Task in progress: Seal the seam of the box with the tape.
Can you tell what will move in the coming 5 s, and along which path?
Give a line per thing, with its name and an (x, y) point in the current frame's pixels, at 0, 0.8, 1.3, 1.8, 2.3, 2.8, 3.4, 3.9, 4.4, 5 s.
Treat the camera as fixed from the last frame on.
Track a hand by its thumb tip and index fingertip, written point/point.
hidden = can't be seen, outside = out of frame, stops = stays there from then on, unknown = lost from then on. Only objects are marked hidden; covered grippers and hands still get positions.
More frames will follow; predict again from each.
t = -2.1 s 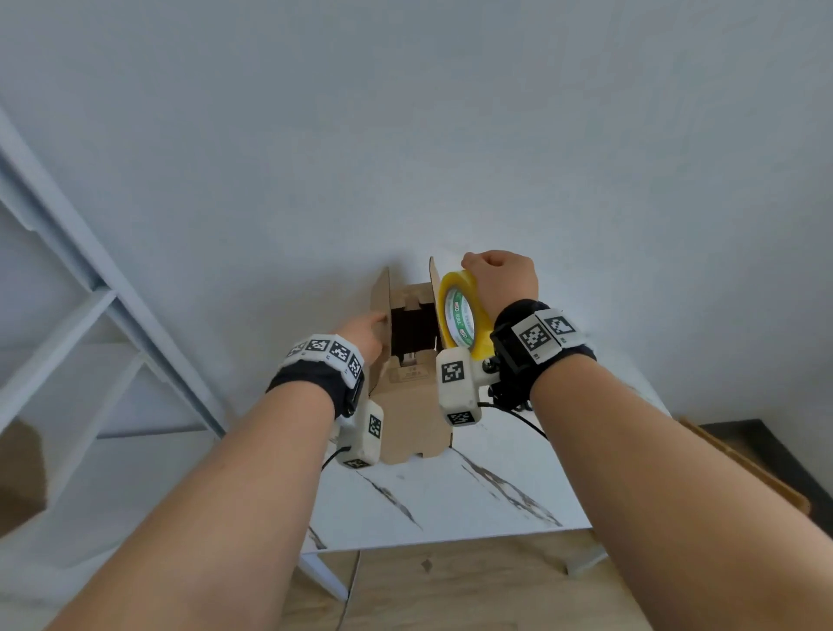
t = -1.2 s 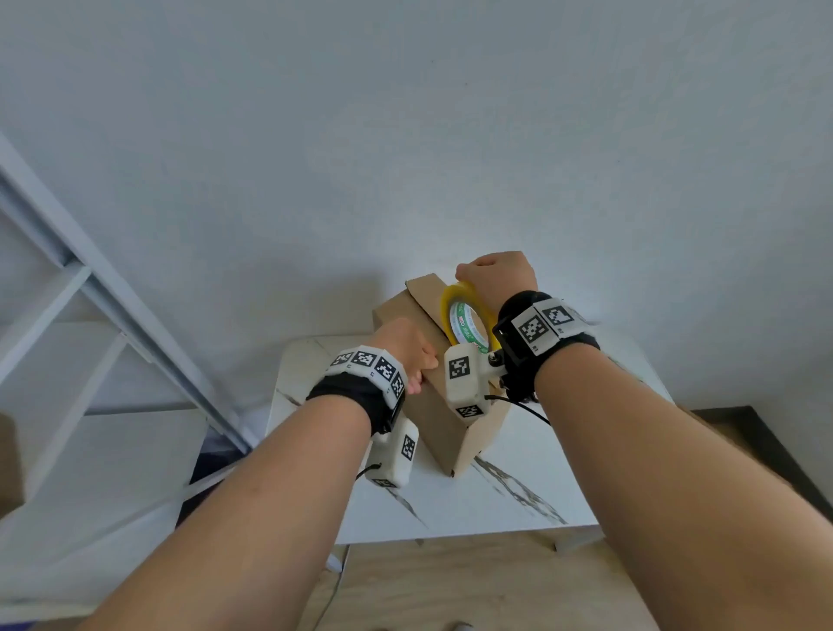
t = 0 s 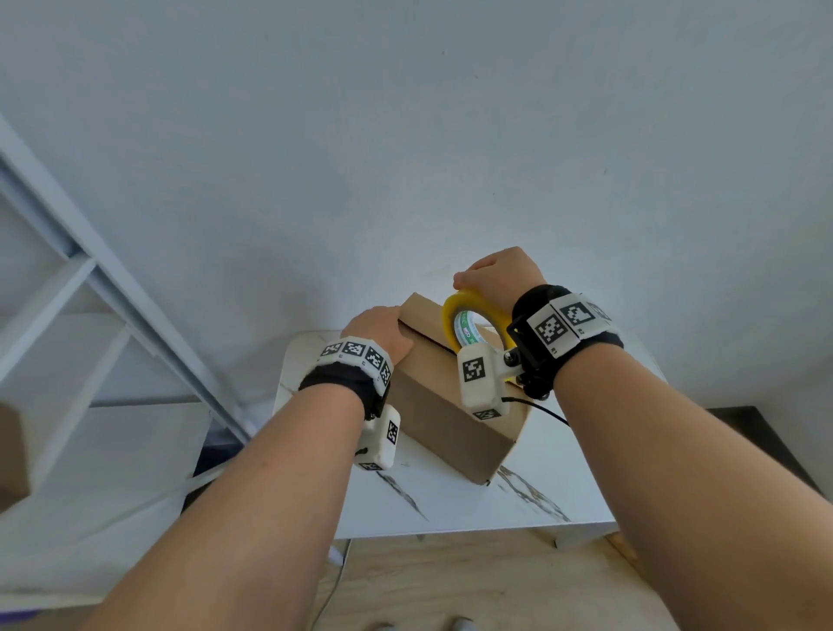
brown cardboard box: (452, 390) (449, 405) (452, 405) (452, 405) (452, 405) (452, 405) (452, 405) (463, 409) (477, 414) (485, 414)
yellow tape roll: (475, 327) (459, 342) (457, 342) (457, 340) (450, 323) (461, 336) (463, 336) (460, 334) (471, 340) (505, 353)
left hand: (406, 332)/(401, 320) (404, 332)/(399, 316) (405, 308)/(399, 308) (400, 297)/(395, 313) (383, 305)/(384, 312) (389, 321)/(387, 329) (405, 335)/(401, 346) (419, 368)/(429, 326) (416, 367)/(420, 328) (413, 352)/(435, 316)
right hand: (461, 283)/(471, 285) (429, 304)/(448, 307) (423, 306)/(449, 305) (419, 294)/(444, 305) (441, 279)/(465, 294) (430, 291)/(457, 311) (434, 290)/(460, 311) (429, 285)/(455, 310) (447, 296)/(470, 318) (473, 301)/(499, 342)

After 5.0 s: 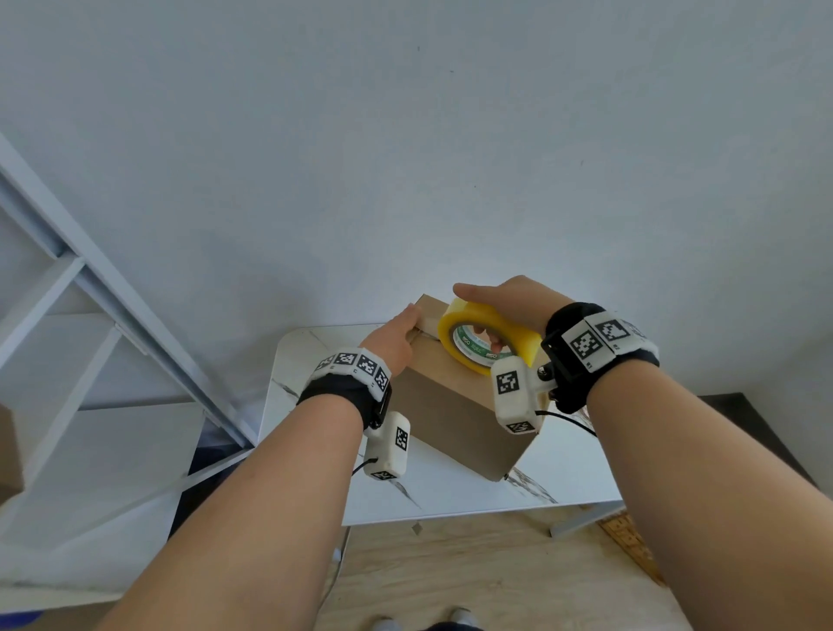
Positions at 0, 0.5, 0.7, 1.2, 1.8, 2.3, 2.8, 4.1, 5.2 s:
brown cardboard box: (462, 390) (479, 390) (488, 392) (496, 393) (498, 387) (506, 384) (511, 384) (468, 353) (444, 342)
yellow tape roll: (485, 337) (542, 358) (551, 358) (603, 386) (598, 400) (592, 401) (590, 397) (541, 384) (525, 383)
left hand: (399, 341)/(419, 306) (394, 348)/(416, 306) (393, 350)/(416, 306) (396, 353)/(417, 310) (395, 354)/(412, 309) (400, 353)/(414, 306) (446, 340)/(432, 320) (486, 347)/(489, 340) (429, 320)/(384, 300)
right hand: (453, 288)/(480, 327) (499, 317)/(535, 339) (518, 307)/(548, 336) (566, 341)/(605, 362) (570, 364)/(604, 366) (566, 365)/(597, 374) (562, 364)/(592, 372) (521, 348)/(537, 368) (490, 340)/(521, 363)

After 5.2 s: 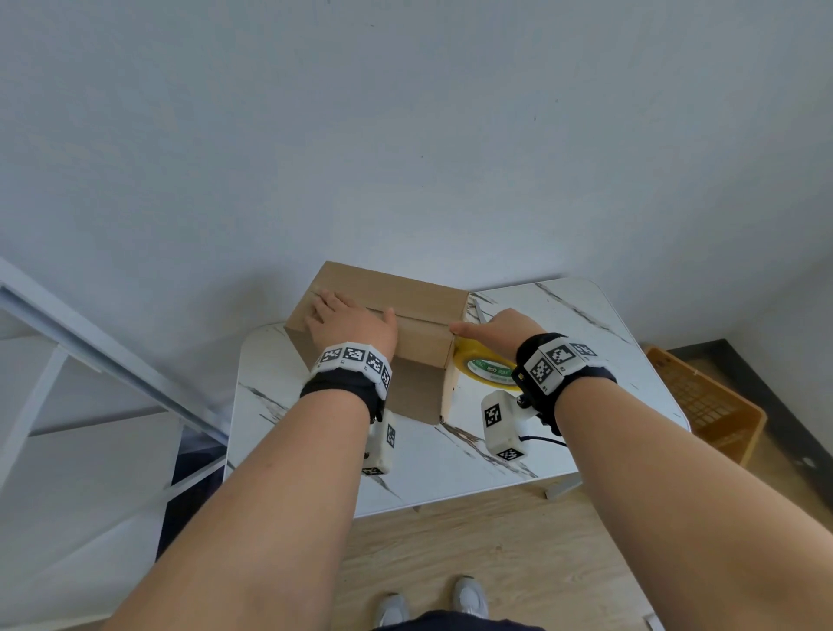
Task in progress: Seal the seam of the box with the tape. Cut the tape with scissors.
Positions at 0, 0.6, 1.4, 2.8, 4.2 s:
brown cardboard box: (381, 338) (357, 340) (351, 350) (348, 353) (351, 368)
yellow tape roll: (489, 364) (478, 338) (463, 333) (467, 324) (467, 324)
black-handled scissors: hidden hidden (496, 347) (493, 353) (495, 380)
left hand: (385, 308)/(335, 291) (427, 307)/(416, 288) (435, 308)/(402, 277) (431, 303)/(403, 278) (417, 316)/(422, 295)
right hand: (449, 323)/(485, 343) (469, 323)/(482, 332) (483, 300)/(478, 308) (490, 352)/(505, 365) (478, 368)/(495, 401)

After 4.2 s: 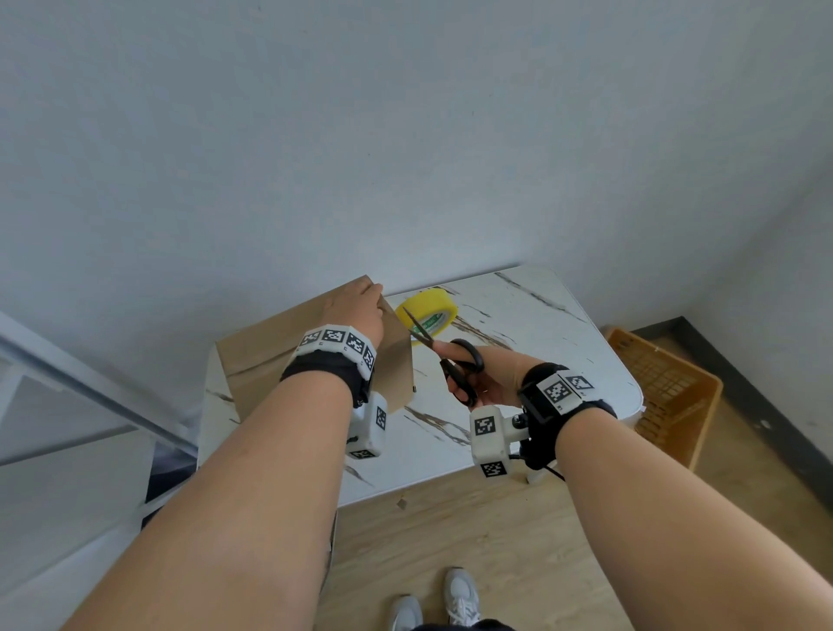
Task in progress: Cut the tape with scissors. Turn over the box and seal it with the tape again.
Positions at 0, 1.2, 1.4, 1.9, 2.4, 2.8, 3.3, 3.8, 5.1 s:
brown cardboard box: (312, 360) (310, 359) (311, 354) (311, 359) (310, 359) (306, 359) (309, 362) (317, 368) (341, 354)
yellow tape roll: (427, 314) (430, 309) (433, 310) (431, 304) (429, 294) (432, 301) (440, 303) (453, 318) (443, 363)
black-handled scissors: (446, 356) (439, 345) (439, 346) (443, 345) (450, 367) (483, 372) (477, 365) (477, 365) hidden
left hand: (373, 305)/(378, 286) (432, 316)/(410, 310) (430, 313)/(411, 317) (437, 303)/(418, 310) (431, 290)/(418, 302) (434, 297)/(421, 307) (439, 307)/(416, 314) (417, 288)/(402, 266) (389, 300)/(381, 278)
right hand: (431, 348)/(449, 377) (419, 332)/(434, 363) (419, 332)/(434, 364) (423, 347)/(443, 369) (447, 387)/(474, 386) (484, 383)/(503, 389) (480, 336)/(483, 304) (456, 340)/(467, 319) (415, 296)/(415, 322)

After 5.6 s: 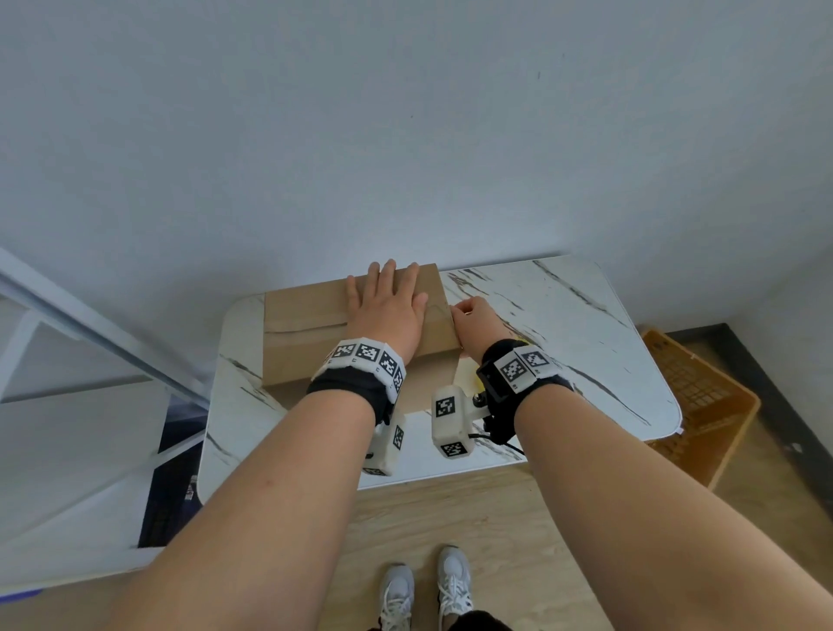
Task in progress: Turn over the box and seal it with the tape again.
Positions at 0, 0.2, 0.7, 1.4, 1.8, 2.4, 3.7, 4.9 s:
brown cardboard box: (361, 341) (361, 339) (362, 352) (370, 341) (373, 338) (357, 309) (345, 296) (345, 296)
yellow tape roll: (469, 377) (469, 377) hidden hidden hidden hidden (519, 362) (549, 307)
left hand: (419, 290)/(412, 261) (415, 288)/(410, 259) (287, 307)/(245, 304) (280, 301)/(290, 330) (281, 302)/(290, 331) (296, 280)/(258, 262) (442, 353)/(461, 345) (519, 268)/(518, 244)
right hand: (450, 306)/(452, 310) (455, 309)/(454, 309) (430, 287)/(443, 304) (430, 280)/(444, 293) (435, 281)/(443, 294) (445, 287)/(452, 265) (524, 391)/(509, 378) (563, 309)/(542, 306)

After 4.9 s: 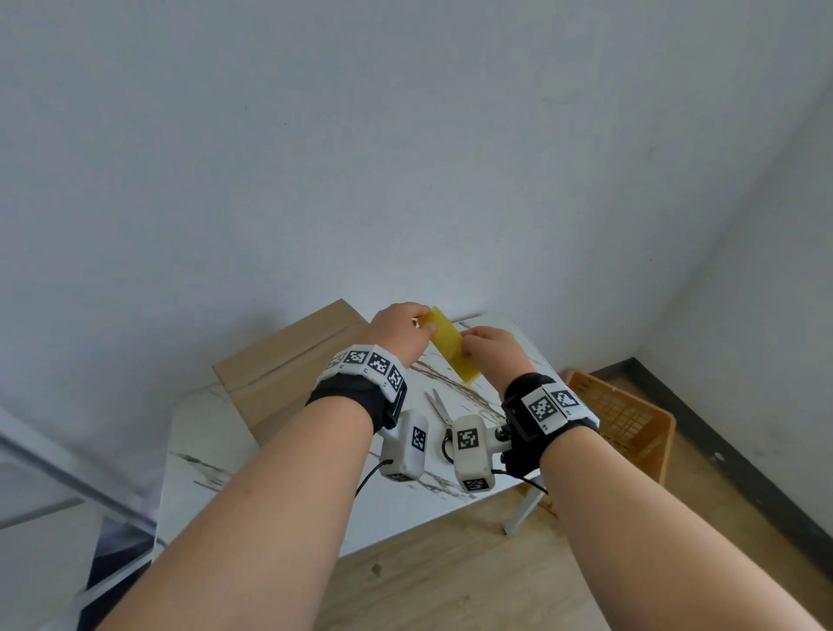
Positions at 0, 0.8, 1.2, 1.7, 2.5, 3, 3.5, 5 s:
left hand: (431, 322)/(429, 306) (428, 323)/(423, 314) (426, 318)/(429, 316) (405, 323)/(418, 286) (423, 320)/(445, 293) (420, 311)/(441, 286) (411, 316)/(435, 284) (413, 315)/(428, 295)
right hand: (468, 349)/(454, 349) (476, 356)/(457, 348) (478, 361)/(459, 347) (480, 373)/(452, 351) (456, 333)/(459, 336) (456, 323)/(458, 332) (453, 332)/(453, 332) (459, 331)/(466, 334)

